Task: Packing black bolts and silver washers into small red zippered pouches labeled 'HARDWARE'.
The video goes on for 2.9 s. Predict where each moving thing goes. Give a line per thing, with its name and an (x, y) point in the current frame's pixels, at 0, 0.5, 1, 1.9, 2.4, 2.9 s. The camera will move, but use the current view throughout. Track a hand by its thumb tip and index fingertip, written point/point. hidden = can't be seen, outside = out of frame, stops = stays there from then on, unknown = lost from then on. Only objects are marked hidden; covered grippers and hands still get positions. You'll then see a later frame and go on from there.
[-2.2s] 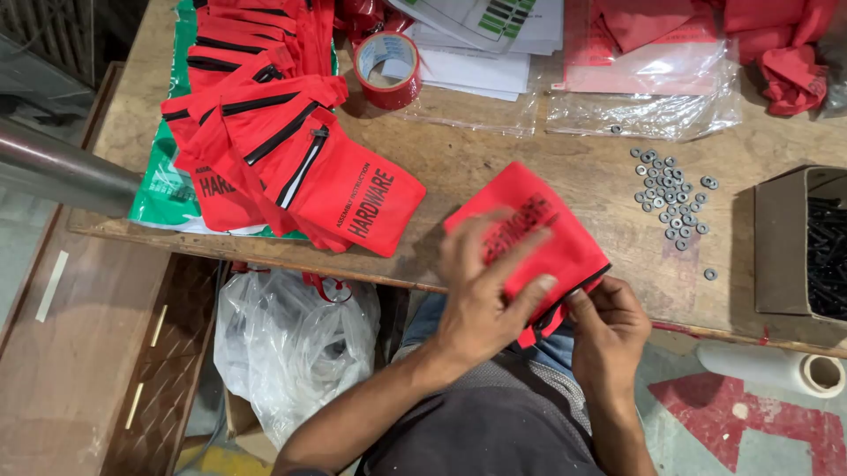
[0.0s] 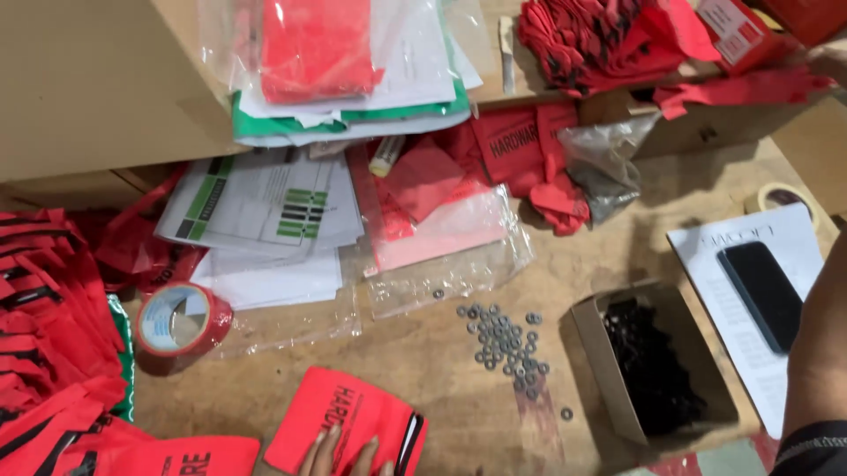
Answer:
open orange cardboard box with a few bolts: hidden hidden (630, 181) (498, 226) stops

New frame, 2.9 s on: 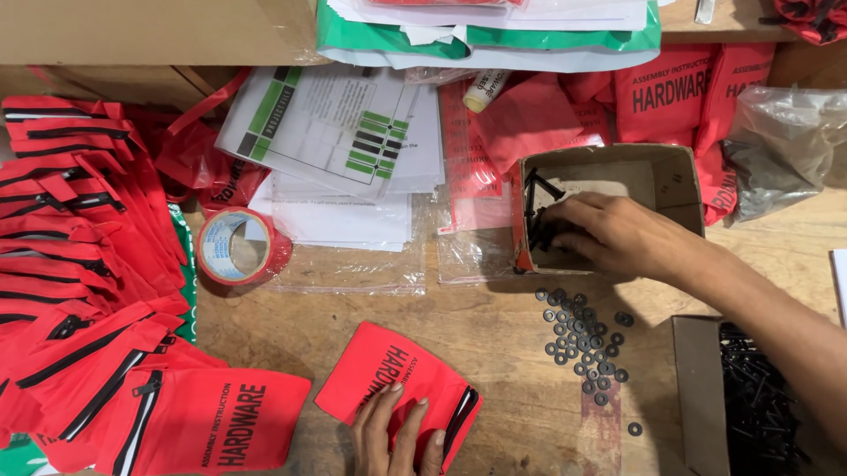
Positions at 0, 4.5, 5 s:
small bunch of long black bolts: (549, 231) hidden (491, 393)
right hand: (560, 243)/(550, 219) outside unknown

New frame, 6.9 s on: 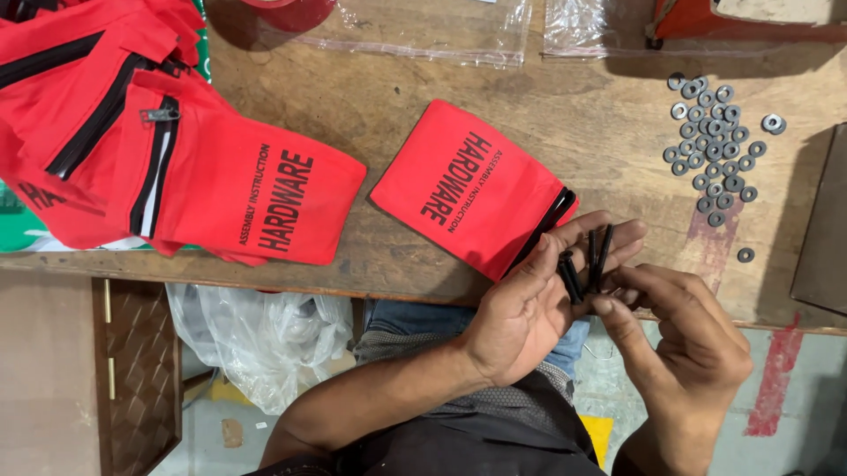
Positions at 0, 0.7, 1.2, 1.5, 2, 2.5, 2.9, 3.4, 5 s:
red zippered HARDWARE pouch: (472, 192) (472, 192) (470, 192) (469, 183) (483, 191) (492, 201) (498, 197) (474, 198) (433, 116)
small bunch of long black bolts: (585, 267) (571, 278) (643, 249) (601, 242) (553, 240) (579, 227) (551, 233) hidden hidden
left hand: (540, 233)/(607, 218) (548, 239)/(573, 242) (547, 255)/(527, 213) (515, 234)/(503, 227) (525, 249)/(514, 235) (518, 237)/(509, 224) (522, 240)/(518, 229) (430, 192)/(460, 188) (392, 108)/(407, 113)
right hand: (601, 301)/(623, 267) (562, 296)/(589, 256) (638, 271)/(663, 244) (608, 259)/(624, 237) (551, 264)/(546, 233) (568, 241)/(581, 207) (537, 243)/(549, 205) outside unknown

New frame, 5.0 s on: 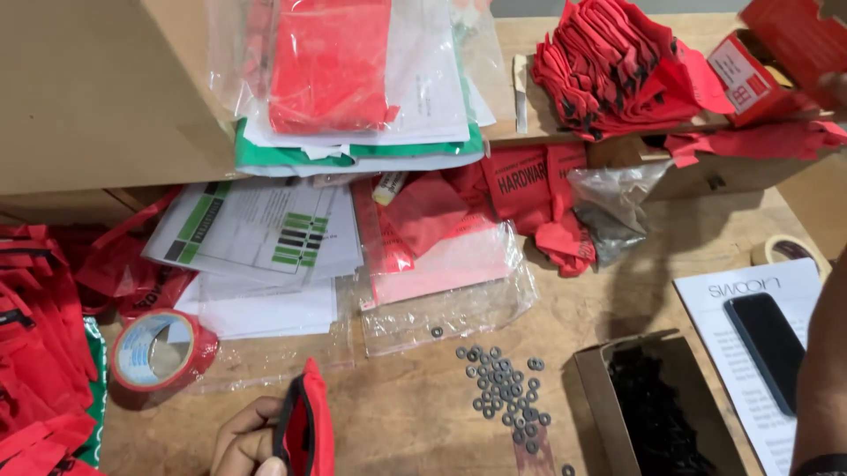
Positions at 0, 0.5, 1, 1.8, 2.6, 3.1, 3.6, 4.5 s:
red zippered HARDWARE pouch: (307, 426) (335, 405) (391, 394) (371, 393) (384, 408) stops
left hand: (267, 440)/(284, 433) (314, 403)/(309, 398) (421, 430)/(411, 417) (336, 410)/(318, 402) (425, 457)/(410, 441) outside/(410, 474) outside/(451, 456) outside/(443, 457)

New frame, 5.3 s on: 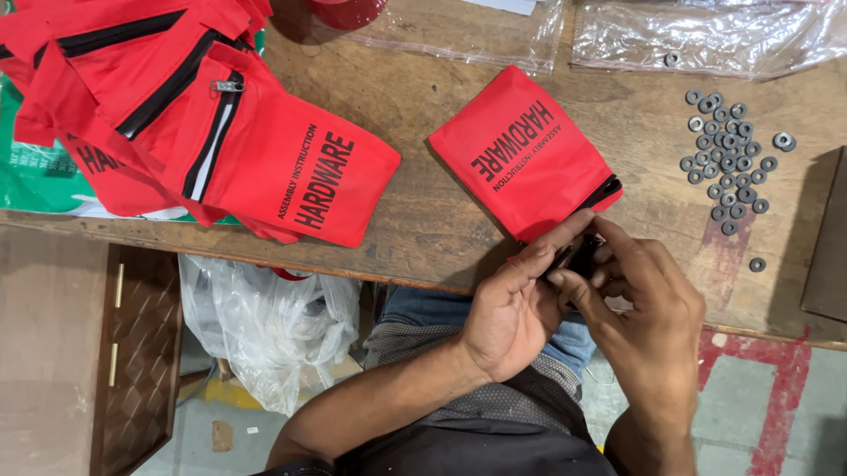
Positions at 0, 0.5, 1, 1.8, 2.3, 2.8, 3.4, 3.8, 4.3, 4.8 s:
small bunch of black bolts: (577, 258) (580, 250) (565, 265) (568, 274) (560, 271) (557, 264) (564, 270) (587, 264) (613, 258) (636, 252)
left hand: (546, 251)/(591, 217) (544, 244)/(583, 214) (544, 235)/(595, 215) (541, 250)/(589, 218) (532, 242)/(587, 214) (510, 226)/(582, 204) (518, 230)/(590, 210) (648, 251)/(692, 249) (703, 258)/(740, 222) (579, 214)/(567, 201)
right hand: (558, 275)/(597, 216) (571, 266)/(588, 224) (729, 280)/(741, 255) (603, 288)/(609, 258) (579, 296)/(581, 271) (598, 305)/(577, 288) (605, 284)/(572, 252) (690, 273)/(654, 230) (666, 254)/(639, 220) (718, 236)/(644, 214)

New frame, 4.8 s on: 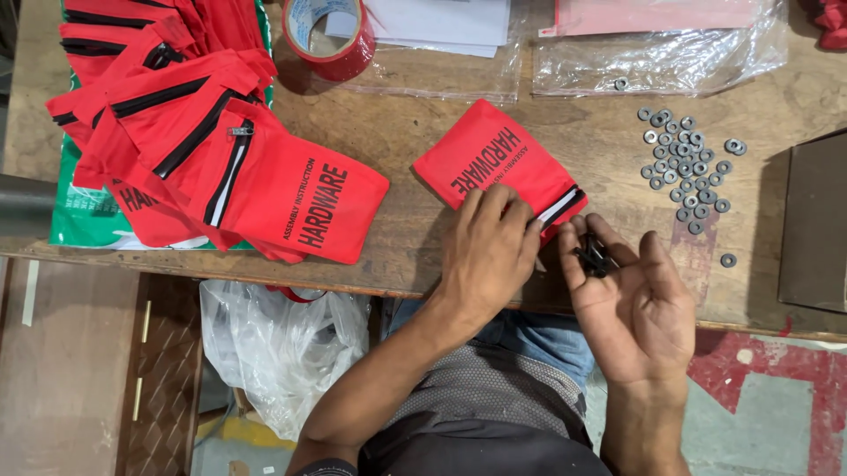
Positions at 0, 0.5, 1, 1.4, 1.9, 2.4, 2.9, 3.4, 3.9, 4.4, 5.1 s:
red zippered HARDWARE pouch: (499, 176) (498, 180) (497, 179) (506, 146) (576, 93) outside outside outside outside outside outside
small bunch of black bolts: (594, 255) (579, 222) hidden hidden hidden hidden hidden hidden hidden hidden hidden
left hand: (538, 225)/(525, 214) (542, 208)/(528, 214) (533, 197)/(518, 198) (477, 157)/(469, 162) (502, 193)/(500, 175) (470, 215)/(468, 202) (470, 214)/(470, 201) (476, 219)/(476, 206) (503, 227)/(504, 218) (512, 231)/(510, 221) (510, 238)/(507, 227)
right hand: (661, 233)/(596, 221) (629, 209)/(585, 191) (683, 178)/(583, 154) (616, 246)/(691, 175) (587, 115)/(590, 87) outside outside outside outside outside (830, 229)/outside

